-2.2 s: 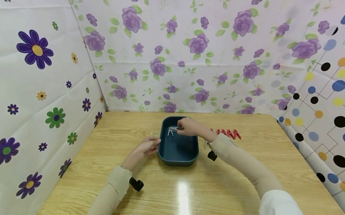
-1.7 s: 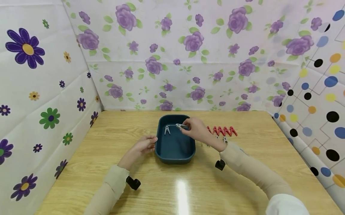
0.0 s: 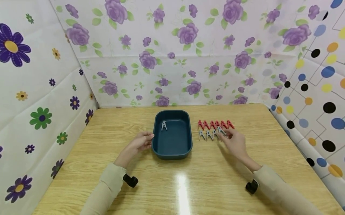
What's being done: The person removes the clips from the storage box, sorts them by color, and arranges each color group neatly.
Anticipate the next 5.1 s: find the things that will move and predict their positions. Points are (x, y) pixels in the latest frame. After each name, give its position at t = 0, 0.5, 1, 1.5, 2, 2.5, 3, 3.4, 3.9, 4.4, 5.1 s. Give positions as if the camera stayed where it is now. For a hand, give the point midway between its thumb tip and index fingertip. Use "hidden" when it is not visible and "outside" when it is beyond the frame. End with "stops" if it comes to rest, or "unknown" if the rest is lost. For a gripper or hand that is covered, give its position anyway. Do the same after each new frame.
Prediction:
light gray clip: (221, 131) (230, 133) stops
right hand: (216, 132) (226, 134) (227, 137) (224, 129) (207, 125) (195, 120) (188, 118) (181, 117) (178, 119) (176, 121) (172, 118)

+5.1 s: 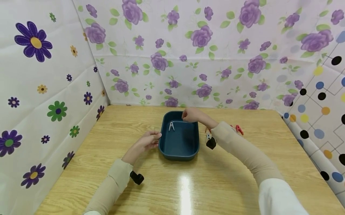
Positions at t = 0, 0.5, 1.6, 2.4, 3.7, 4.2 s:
light gray clip: (171, 126) (171, 126) (170, 126) (174, 124) (182, 116) (183, 116)
right hand: (181, 119) (177, 121) (169, 128) (176, 125) (186, 117) (188, 118)

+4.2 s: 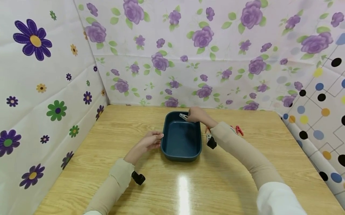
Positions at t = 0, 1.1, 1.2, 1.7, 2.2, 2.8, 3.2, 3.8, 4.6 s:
light gray clip: (184, 116) (187, 120) (187, 120) (191, 122) (195, 122) (200, 125) (205, 126) (213, 129) (221, 132)
right hand: (189, 119) (188, 125) (188, 125) (191, 126) (195, 127) (200, 130) (204, 131) (213, 133) (219, 137)

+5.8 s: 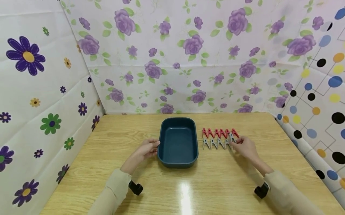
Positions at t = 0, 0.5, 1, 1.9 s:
light gray clip: (231, 138) (238, 138) (241, 140) (243, 143)
right hand: (229, 142) (235, 142) (238, 143) (241, 147)

